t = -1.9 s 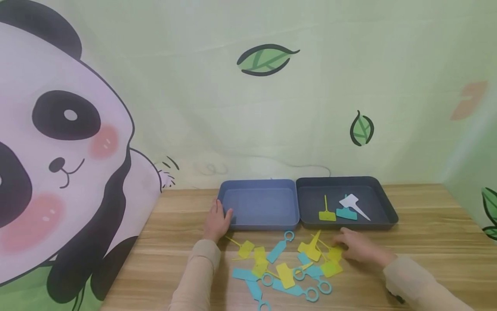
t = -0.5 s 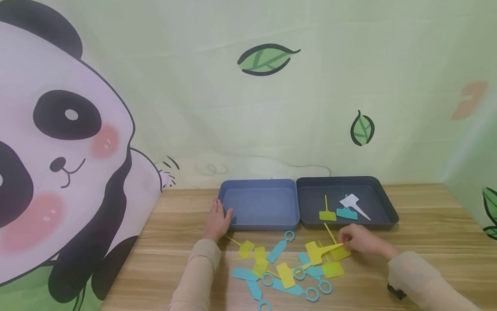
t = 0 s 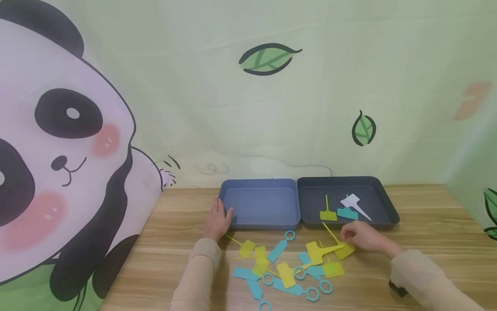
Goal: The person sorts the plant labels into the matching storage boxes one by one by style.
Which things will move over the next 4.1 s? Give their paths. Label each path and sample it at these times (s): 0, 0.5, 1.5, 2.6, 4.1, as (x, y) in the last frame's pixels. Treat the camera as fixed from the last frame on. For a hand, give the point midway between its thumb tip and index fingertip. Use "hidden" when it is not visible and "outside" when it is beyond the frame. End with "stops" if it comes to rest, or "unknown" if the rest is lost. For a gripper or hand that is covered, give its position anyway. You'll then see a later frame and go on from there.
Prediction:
yellow thin-stemmed plant label: (343, 250) (341, 237) (325, 205) (327, 212) (328, 213)
right hand: (334, 235) (332, 224) (322, 200) (326, 208) (318, 205)

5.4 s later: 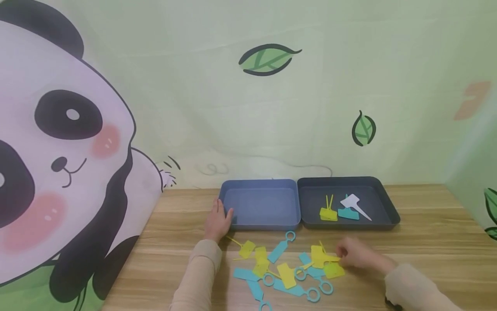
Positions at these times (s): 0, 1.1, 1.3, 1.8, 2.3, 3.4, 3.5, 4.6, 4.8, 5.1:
yellow T-shaped plant stake: (320, 257) (319, 235) (321, 227) (325, 204) (327, 200) stops
right hand: (329, 252) (327, 229) (329, 221) (332, 205) (333, 201) (331, 200) (329, 200) (317, 242) (322, 251) (324, 256)

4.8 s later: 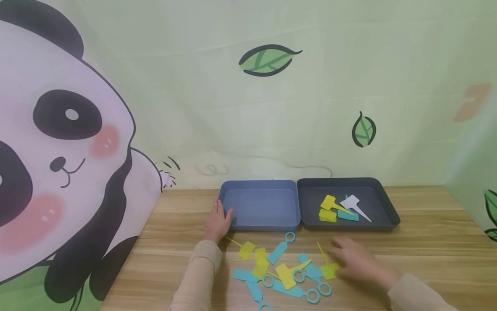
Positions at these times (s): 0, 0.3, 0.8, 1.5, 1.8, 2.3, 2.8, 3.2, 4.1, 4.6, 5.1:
yellow thin-stemmed plant label: (330, 270) (330, 269) (331, 269) (333, 249) (335, 236) (339, 220) (342, 210) (340, 204) (337, 208) stops
right hand: (322, 252) (324, 257) (327, 257) (327, 239) (329, 228) (333, 212) (336, 201) (337, 198) (334, 202) (336, 198) (325, 197)

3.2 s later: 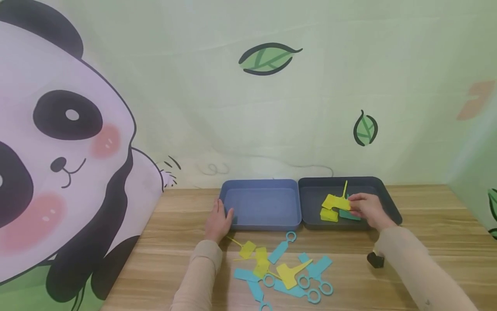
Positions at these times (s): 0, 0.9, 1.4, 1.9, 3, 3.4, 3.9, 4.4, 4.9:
right hand: (339, 197) (336, 202) (338, 197) (326, 196) (313, 230) (315, 243) (317, 250) stops

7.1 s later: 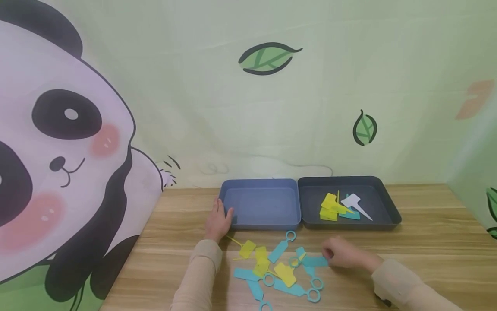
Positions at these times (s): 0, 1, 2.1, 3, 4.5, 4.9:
teal ring plant tag: (312, 262) (311, 248) (306, 236) (287, 208) (272, 217) (272, 217)
right hand: (321, 251) (315, 245) (307, 221) (295, 201) (280, 208) (277, 205)

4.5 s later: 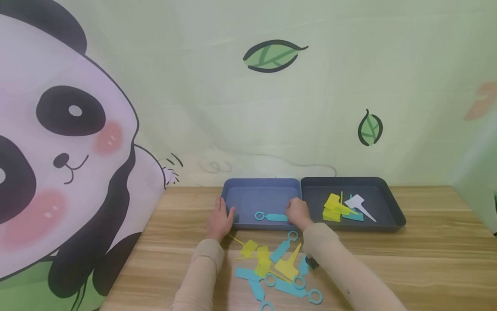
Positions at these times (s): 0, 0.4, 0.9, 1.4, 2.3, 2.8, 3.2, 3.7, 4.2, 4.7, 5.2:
right hand: (282, 207) (280, 205) (287, 221) (300, 242) (298, 244) (300, 245) (301, 244) (304, 244) (307, 244) stops

